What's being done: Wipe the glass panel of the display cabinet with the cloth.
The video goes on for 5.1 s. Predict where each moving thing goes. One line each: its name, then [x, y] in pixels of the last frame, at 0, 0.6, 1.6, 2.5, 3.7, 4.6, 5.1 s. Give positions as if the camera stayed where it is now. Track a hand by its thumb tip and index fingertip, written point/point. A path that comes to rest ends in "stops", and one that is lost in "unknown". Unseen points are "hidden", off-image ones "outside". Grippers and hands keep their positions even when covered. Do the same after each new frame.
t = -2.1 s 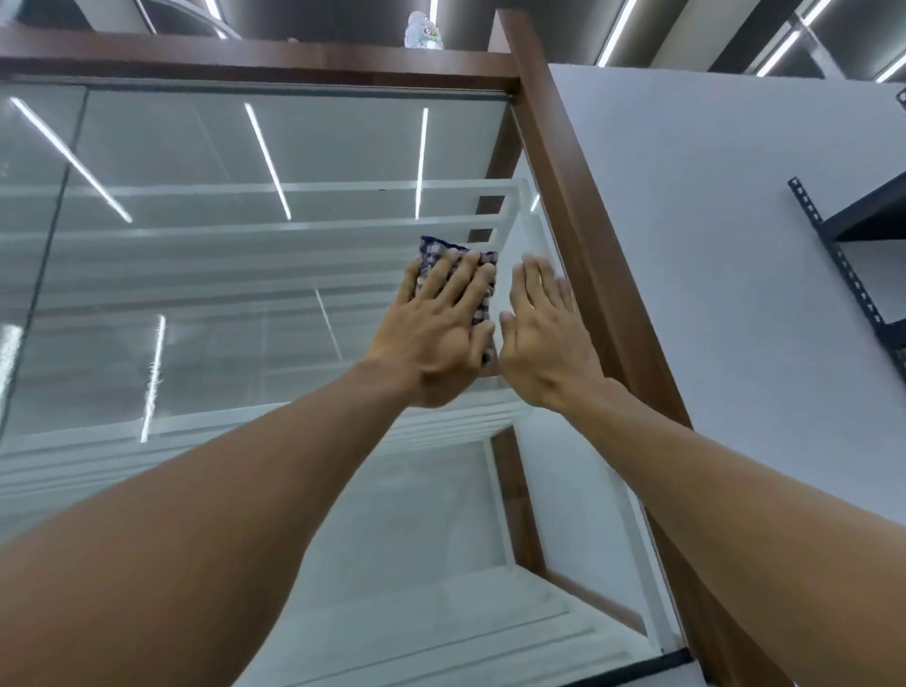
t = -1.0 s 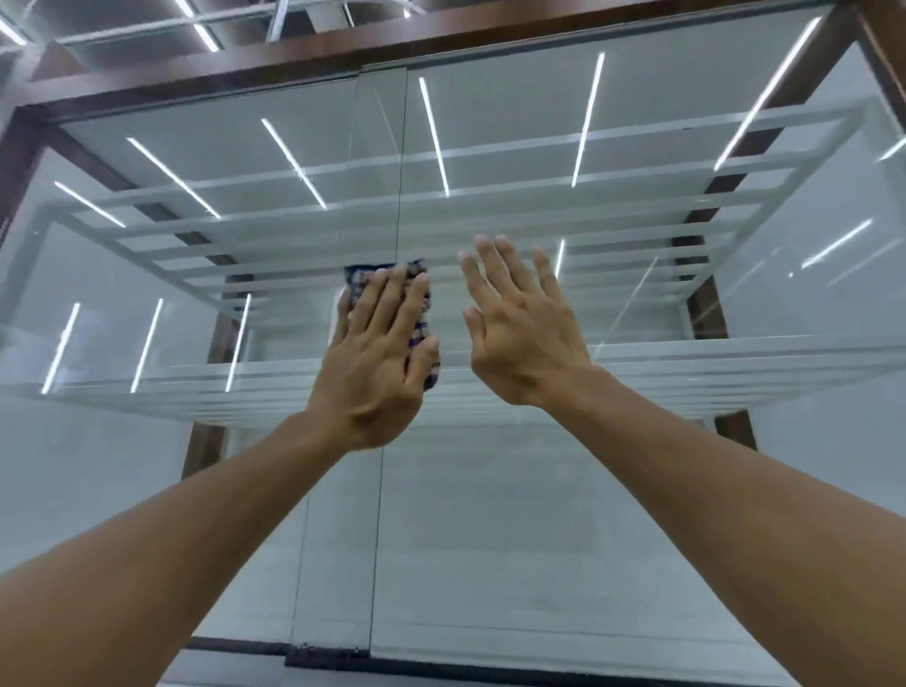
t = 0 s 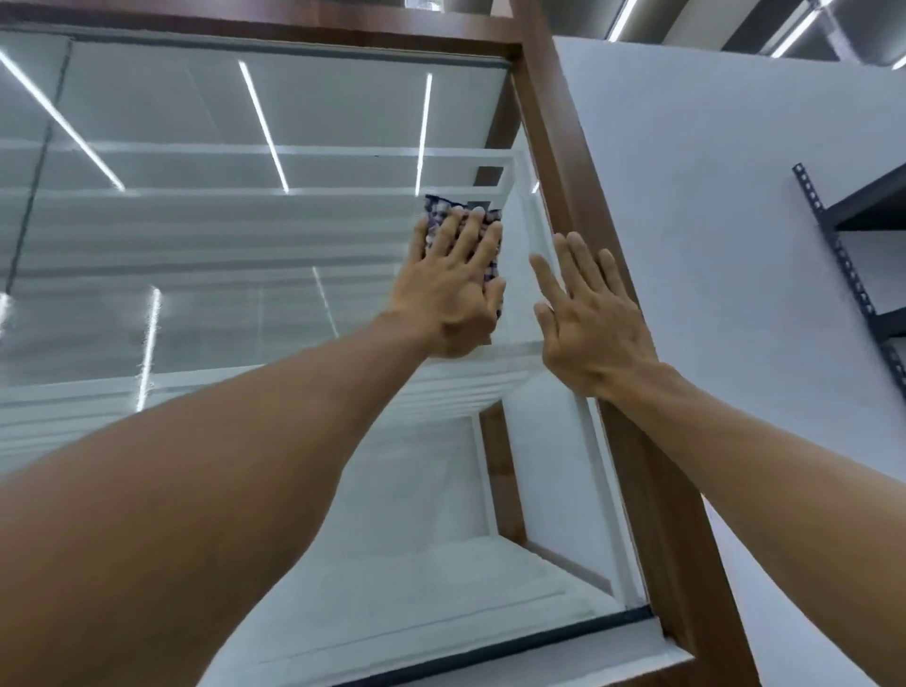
blue and white checkered cloth: [463, 248] [529, 290] [519, 274] [127, 288] [328, 329] [491, 375] [189, 403]
left hand: [497, 272]/[491, 214] [561, 315]/[560, 258] [554, 297]/[549, 240] [167, 310]/[160, 241] [362, 363]/[359, 292] [522, 414]/[522, 345] [228, 446]/[230, 365]
right hand: [545, 303]/[542, 247] [585, 314]/[586, 261] [598, 334]/[591, 276] [178, 324]/[204, 259] [431, 356]/[441, 297] [540, 427]/[549, 367] [249, 438]/[268, 363]

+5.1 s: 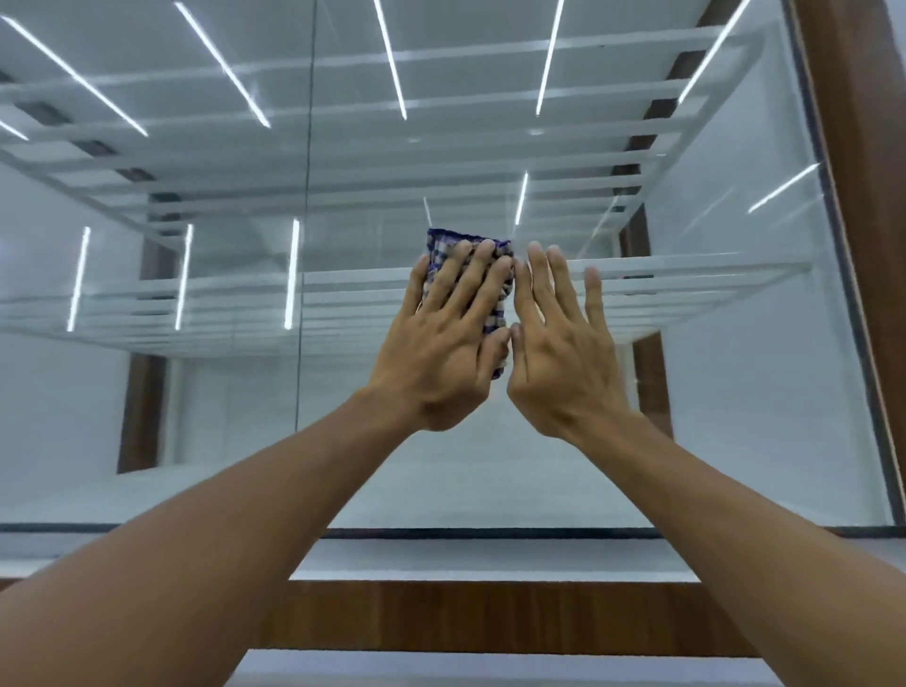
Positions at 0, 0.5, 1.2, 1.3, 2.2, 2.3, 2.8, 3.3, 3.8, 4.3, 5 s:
blue and white checkered cloth: [467, 289] [273, 367] [559, 335] [571, 306] [845, 389] [857, 445] [848, 439] [853, 480] [851, 458] [725, 469] [448, 456]
left hand: [500, 327]/[497, 258] [319, 395]/[296, 327] [589, 383]/[586, 309] [609, 345]/[598, 274] [892, 458]/[894, 382] [883, 510]/[905, 445] [853, 487]/[895, 443] [858, 526]/outside [859, 514]/outside [724, 524]/[774, 488] [448, 508]/[490, 455]
right hand: [518, 322]/[527, 259] [388, 357]/[390, 292] [626, 337]/[633, 273] [684, 330]/[699, 264] [885, 517]/outside [876, 514]/outside [858, 533]/outside [862, 527]/outside [863, 530]/outside [770, 522]/[844, 458] [496, 500]/[540, 421]

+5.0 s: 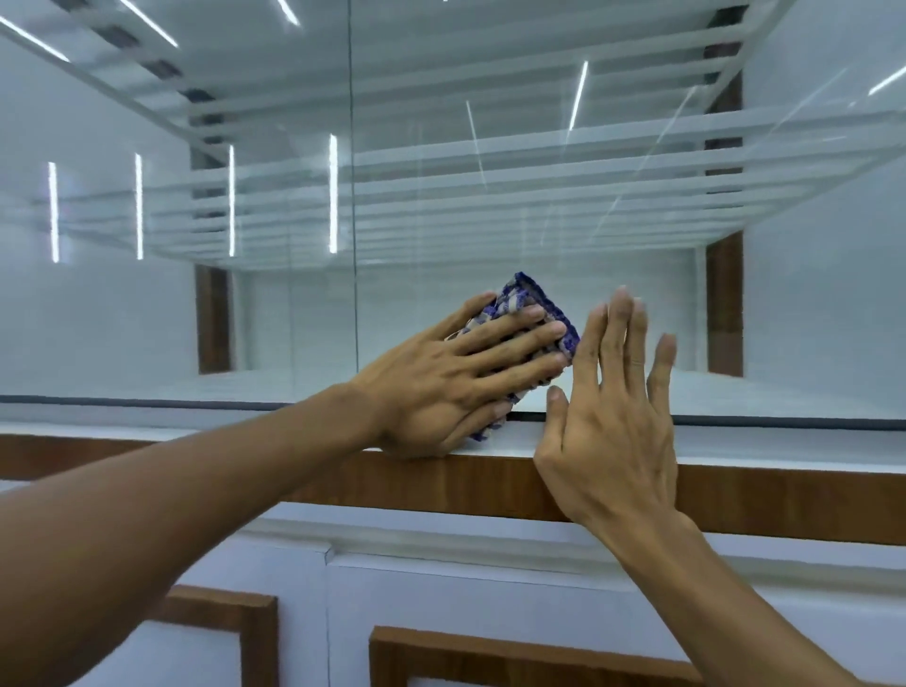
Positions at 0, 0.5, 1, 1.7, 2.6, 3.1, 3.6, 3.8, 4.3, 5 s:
blue and white checkered cloth: [510, 343] [314, 270] [317, 11] outside outside outside outside outside outside outside
left hand: [510, 392]/[555, 342] [350, 302]/[338, 232] [354, 58]/outside outside outside outside outside outside outside outside
right hand: [559, 387]/[611, 306] [376, 287]/[387, 213] [359, 6]/outside outside outside outside outside outside outside outside

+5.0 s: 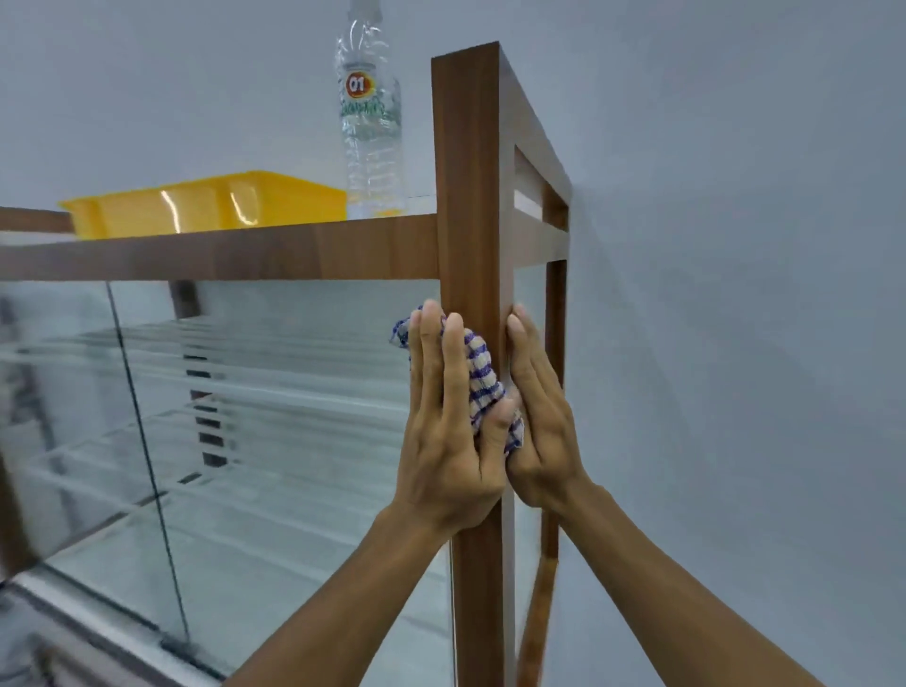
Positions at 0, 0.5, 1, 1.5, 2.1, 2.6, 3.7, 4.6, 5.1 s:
blue and white checkered cloth: [462, 375] [481, 384] [498, 375] [515, 313] [527, 338] [520, 326] [552, 287] [513, 322] [534, 323]
left hand: [497, 381]/[441, 318] [514, 385]/[464, 327] [503, 394]/[525, 328] [519, 336]/[535, 277] [530, 344]/[521, 301] [522, 324]/[513, 284] [560, 307]/[558, 271] [519, 338]/[511, 281] [541, 345]/[540, 297]
right hand: [503, 382]/[513, 320] [517, 359]/[506, 300] [516, 361]/[499, 310] [526, 326]/[522, 280] [520, 328]/[520, 281] [524, 327]/[524, 280] [555, 330]/[555, 306] [533, 332]/[528, 287] [541, 334]/[538, 297]

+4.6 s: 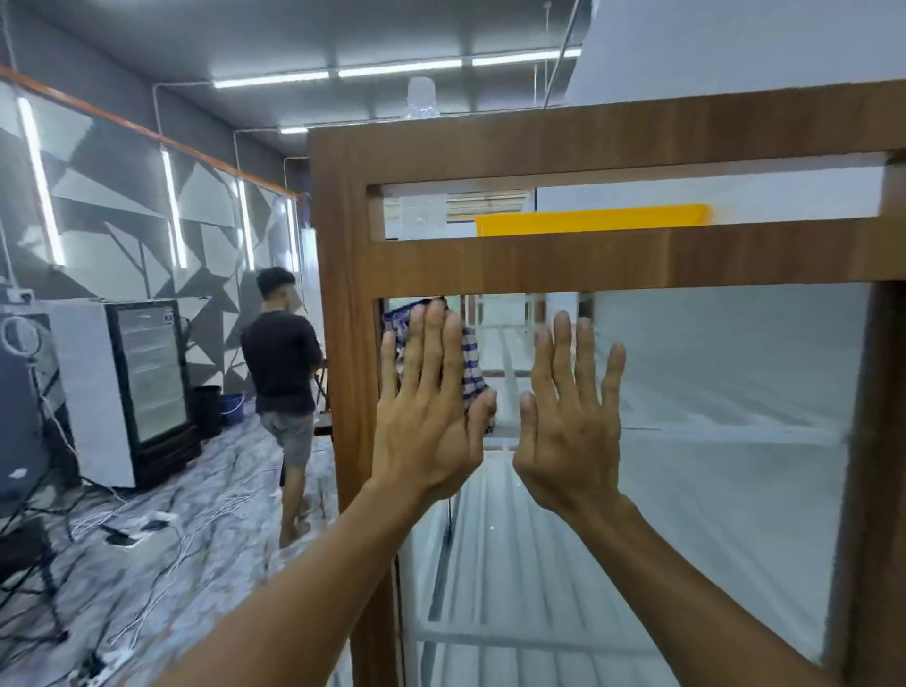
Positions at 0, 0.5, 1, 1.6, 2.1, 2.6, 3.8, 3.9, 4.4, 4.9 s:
blue and white checkered cloth: [436, 354] [577, 377] [742, 346] [836, 364] [565, 348] [460, 431] [849, 436] [810, 458] [522, 455] [438, 490]
left hand: [486, 380]/[446, 310] [608, 417]/[602, 342] [781, 395]/[791, 313] [871, 425]/[894, 344] [602, 382]/[587, 305] [502, 456]/[469, 387] [883, 491]/[902, 412] [844, 511]/[868, 439] [566, 479]/[539, 417] [473, 507]/[438, 454]
right hand: [533, 383]/[552, 323] [634, 403]/[654, 344] [818, 411]/[849, 350] [872, 443]/outside [616, 406]/[622, 341] [544, 424]/[553, 362] [896, 531]/outside [850, 543]/[877, 462] [585, 502]/[601, 429] [546, 508]/[565, 452]

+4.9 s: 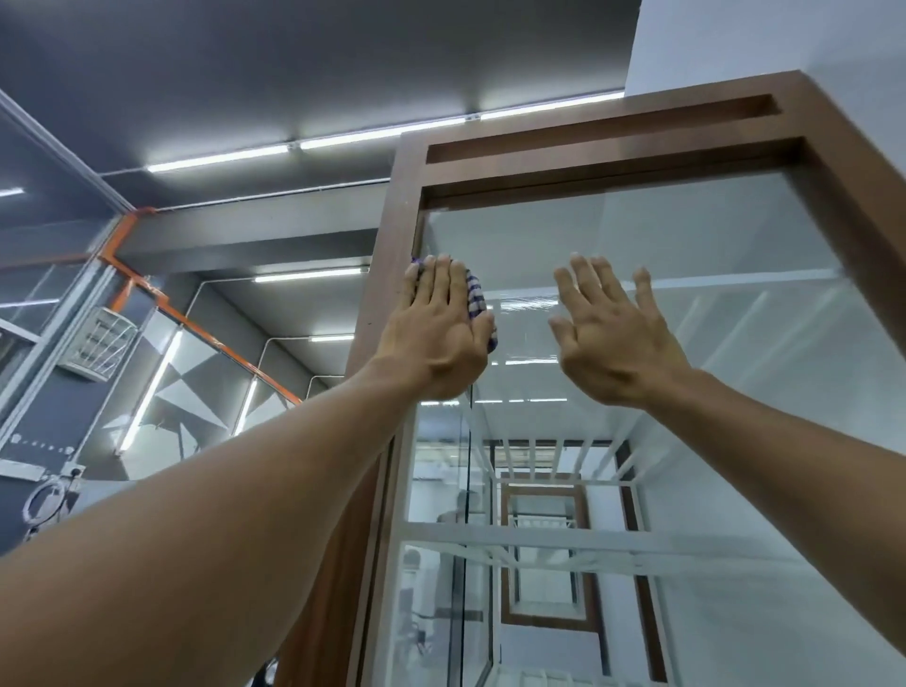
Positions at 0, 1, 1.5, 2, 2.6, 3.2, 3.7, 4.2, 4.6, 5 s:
blue and white checkered cloth: [452, 300] [795, 264] [814, 287] [540, 314] [482, 354] [789, 319] [865, 321] [719, 343] [507, 359] [502, 449]
left hand: [484, 308]/[455, 258] [856, 281]/[814, 225] [876, 312]/[839, 247] [583, 328]/[552, 268] [530, 370]/[489, 305] [856, 344]/[812, 273] outside [769, 366]/[740, 294] [559, 378]/[516, 309] [550, 484]/[516, 388]
right hand: [555, 310]/[565, 259] [888, 329]/outside outside [603, 319]/[621, 268] [610, 354]/[618, 293] [880, 414]/[892, 345] outside [886, 489]/[898, 398] [609, 406]/[626, 337] [618, 453]/[619, 370]

